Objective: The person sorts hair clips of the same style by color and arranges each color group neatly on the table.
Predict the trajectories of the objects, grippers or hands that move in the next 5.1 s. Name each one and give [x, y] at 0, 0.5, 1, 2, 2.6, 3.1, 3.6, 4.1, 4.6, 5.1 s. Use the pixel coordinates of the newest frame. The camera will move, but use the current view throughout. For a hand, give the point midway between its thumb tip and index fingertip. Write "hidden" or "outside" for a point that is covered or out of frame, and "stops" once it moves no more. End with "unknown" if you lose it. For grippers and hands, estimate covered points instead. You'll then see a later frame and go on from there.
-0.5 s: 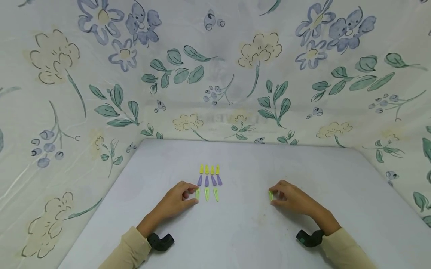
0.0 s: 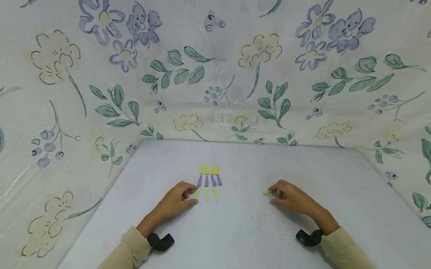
light green hair clip: [269, 194] [269, 193] [269, 192] [269, 192] [270, 193] [270, 192] [263, 192] [250, 190] [235, 190] [224, 193]
right hand: [266, 197] [267, 196] [266, 193] [265, 194] [265, 194] [266, 195] [259, 195] [245, 192] [229, 192] [218, 194]

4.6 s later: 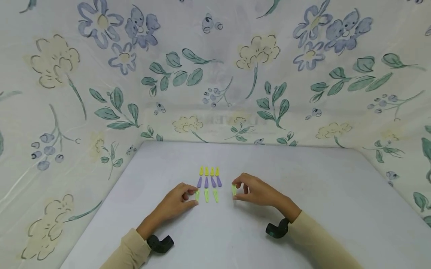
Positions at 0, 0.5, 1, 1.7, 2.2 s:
light green hair clip: [234, 191] [223, 194] stops
right hand: [229, 193] [217, 195] stops

